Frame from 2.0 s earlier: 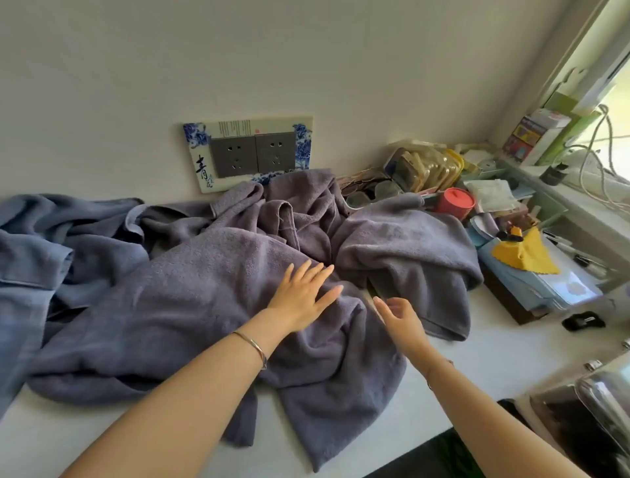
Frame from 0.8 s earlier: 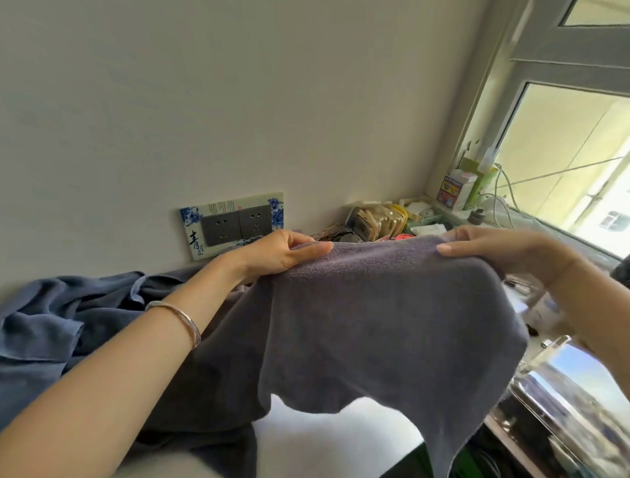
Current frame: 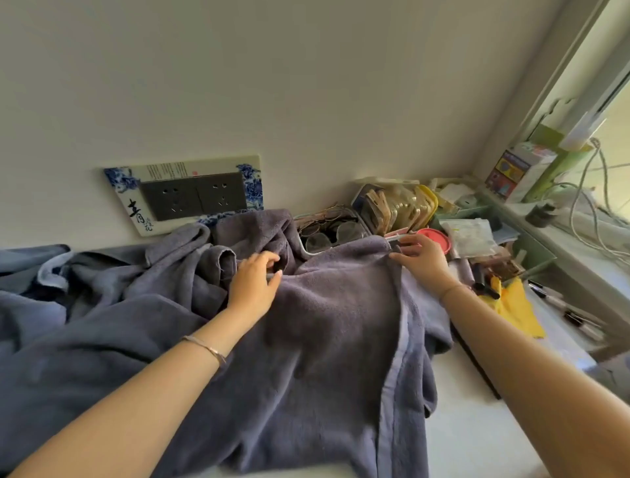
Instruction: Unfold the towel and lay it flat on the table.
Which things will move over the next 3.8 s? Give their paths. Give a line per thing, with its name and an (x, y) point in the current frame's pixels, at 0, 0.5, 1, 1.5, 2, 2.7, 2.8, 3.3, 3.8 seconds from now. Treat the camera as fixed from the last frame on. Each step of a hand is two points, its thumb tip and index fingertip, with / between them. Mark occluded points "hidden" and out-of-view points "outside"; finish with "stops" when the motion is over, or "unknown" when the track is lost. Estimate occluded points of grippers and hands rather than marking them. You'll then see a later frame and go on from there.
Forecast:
gray-purple bath towel: (261, 370) (242, 354) (258, 332) (236, 348) (205, 384) (204, 401) (200, 401) (200, 399) (134, 450)
left hand: (280, 271)/(278, 261) (375, 319)/(376, 290) (377, 298)/(376, 269) (358, 315)/(355, 280) outside/(74, 436) outside outside/(18, 427) outside/(61, 448) outside/(72, 400)
right hand: (388, 257)/(395, 245) (368, 368)/(398, 370) (424, 364)/(425, 377) (440, 356)/(450, 346) outside/(131, 464) (203, 423)/(210, 406) (100, 435)/(114, 414) (18, 420)/(93, 421) (39, 409)/(33, 437)

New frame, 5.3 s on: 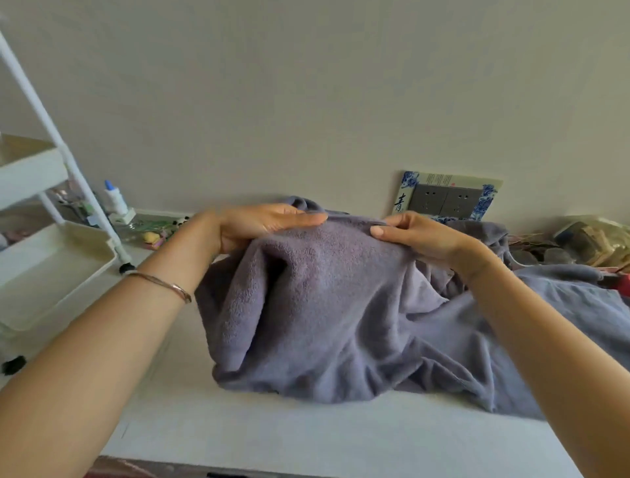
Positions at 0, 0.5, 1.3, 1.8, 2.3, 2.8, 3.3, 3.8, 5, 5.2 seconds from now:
gray-purple bath towel: (379, 320) (377, 342) (364, 325) (371, 317) (374, 314) (371, 320) (375, 335) (379, 340) (355, 338) (339, 338)
left hand: (321, 220)/(330, 245) (263, 267)/(256, 260) (321, 265)/(321, 246) (359, 384)/(351, 358) (347, 352)/(345, 340) (350, 352)/(346, 343) (355, 373)/(347, 344) (297, 371)/(288, 350) (176, 324)/(170, 330) (124, 307)/(119, 313)
right hand: (371, 232)/(372, 250) (366, 281)/(362, 275) (394, 275)/(396, 263) (438, 355)/(444, 343) (466, 359)/(452, 364) (451, 370)/(444, 368) (491, 440)/(515, 449) (387, 407)/(392, 412) (203, 280)/(210, 281) (189, 268)/(193, 270)

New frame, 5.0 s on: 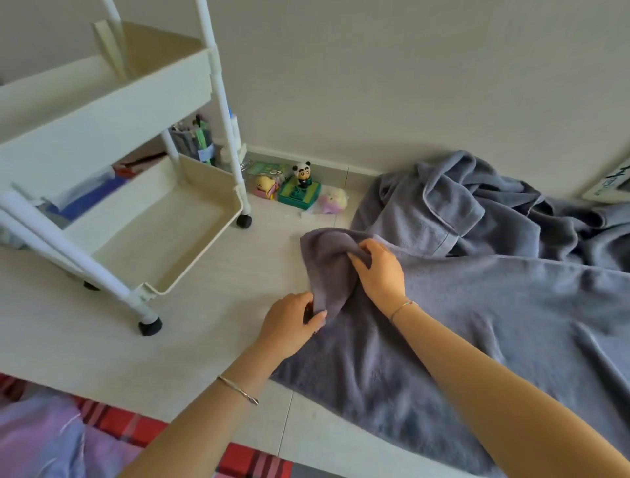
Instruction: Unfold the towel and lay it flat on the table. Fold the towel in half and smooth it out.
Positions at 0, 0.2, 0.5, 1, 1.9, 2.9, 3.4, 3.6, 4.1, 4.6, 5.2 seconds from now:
gray-purple bath towel: (532, 350) (522, 351) (529, 371) (529, 371) (529, 371) (529, 365) (599, 389) (628, 407) (484, 351) (467, 359) (457, 346)
left hand: (327, 307)/(314, 309) (264, 275)/(259, 283) (273, 288)/(266, 262) (326, 291)/(319, 266) (556, 411)/(539, 366) outside outside outside (478, 377)/(491, 388) (481, 394)/(485, 405) (499, 366)/(483, 367)
right hand: (352, 252)/(357, 254) (334, 235)/(335, 237) (331, 269)/(332, 250) (430, 345)/(434, 318) outside outside outside outside (585, 457)/(541, 409) (563, 319)/(560, 290) (513, 265)/(514, 264)

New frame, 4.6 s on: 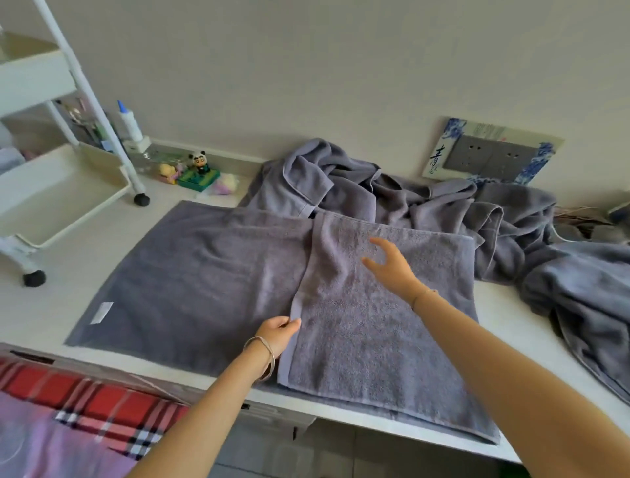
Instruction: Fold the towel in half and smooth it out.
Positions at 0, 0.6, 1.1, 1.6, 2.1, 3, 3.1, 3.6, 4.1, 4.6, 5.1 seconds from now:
gray-purple bath towel: (320, 306) (318, 296) (300, 286) (214, 273) (230, 280) (218, 268) (224, 270) (234, 289) stops
left hand: (300, 318)/(301, 326) (318, 298)/(313, 303) (282, 256)/(293, 259) (129, 236)/(141, 243) (130, 258)/(126, 265) (105, 290)/(102, 294) (93, 293)/(83, 296) (177, 303)/(182, 280) (229, 315)/(238, 285) (235, 327)/(241, 308) (192, 248)/(190, 231)
right hand: (362, 257)/(369, 238) (345, 224)/(349, 224) (327, 163)/(331, 166) (204, 155)/(207, 159) (213, 215)/(221, 211) (183, 262)/(181, 253) (184, 269)/(183, 259) (221, 307)/(241, 285) (290, 318)/(309, 295) (290, 344)/(309, 317) (250, 274)/(266, 256)

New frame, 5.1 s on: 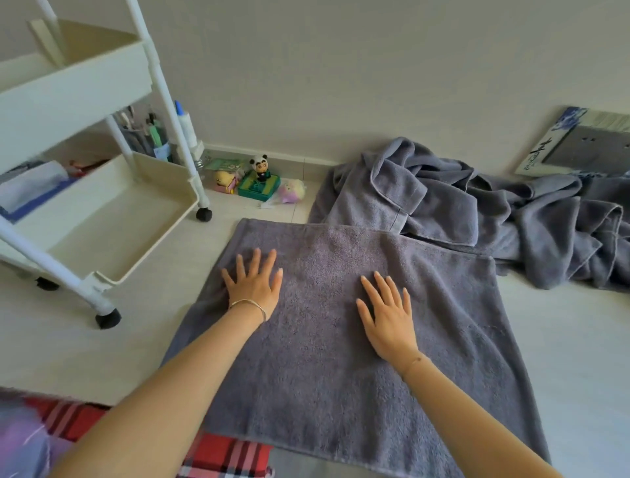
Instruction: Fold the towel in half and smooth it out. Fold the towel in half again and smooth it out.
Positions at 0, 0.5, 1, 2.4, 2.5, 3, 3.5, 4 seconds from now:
gray-purple bath towel: (349, 325) (349, 325) (349, 325) (333, 339) (298, 330) (271, 322) (325, 320) (347, 331)
left hand: (278, 270)/(270, 249) (334, 282)/(332, 261) (357, 289)/(345, 266) (279, 285)/(274, 267) (235, 285)/(238, 270) (200, 306)/(206, 314) (259, 322)/(257, 306) (295, 313)/(283, 295)
right hand: (361, 301)/(364, 275) (355, 280)/(358, 257) (463, 283)/(472, 261) (372, 229)/(360, 198) (299, 219)/(291, 194) (331, 277)/(348, 255) (394, 261)/(400, 257) (364, 309)/(374, 286)

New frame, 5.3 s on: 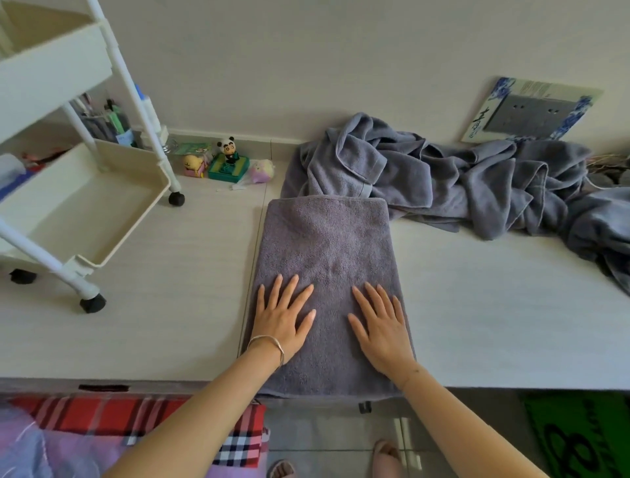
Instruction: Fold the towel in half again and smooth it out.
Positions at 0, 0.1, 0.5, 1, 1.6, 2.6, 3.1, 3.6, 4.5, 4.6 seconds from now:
gray-purple bath towel: (330, 286) (330, 286) (330, 286) (330, 286) (327, 295) (321, 297) (325, 295) (332, 295) stops
left hand: (311, 316)/(306, 296) (311, 317)/(304, 306) (316, 248)/(317, 225) (324, 260)/(316, 233) (322, 409)/(332, 340) (274, 253)/(260, 240) (269, 284)/(264, 282) (272, 297)/(267, 297) (304, 303)/(291, 286) (298, 300)/(275, 276)
right hand: (352, 312)/(354, 286) (351, 318)/(355, 301) (327, 246)/(327, 226) (362, 256)/(369, 235) (354, 408)/(352, 345) (381, 261)/(385, 257) (388, 289)/(386, 291) (397, 295)/(403, 309) (388, 308)/(390, 282) (395, 301)/(408, 280)

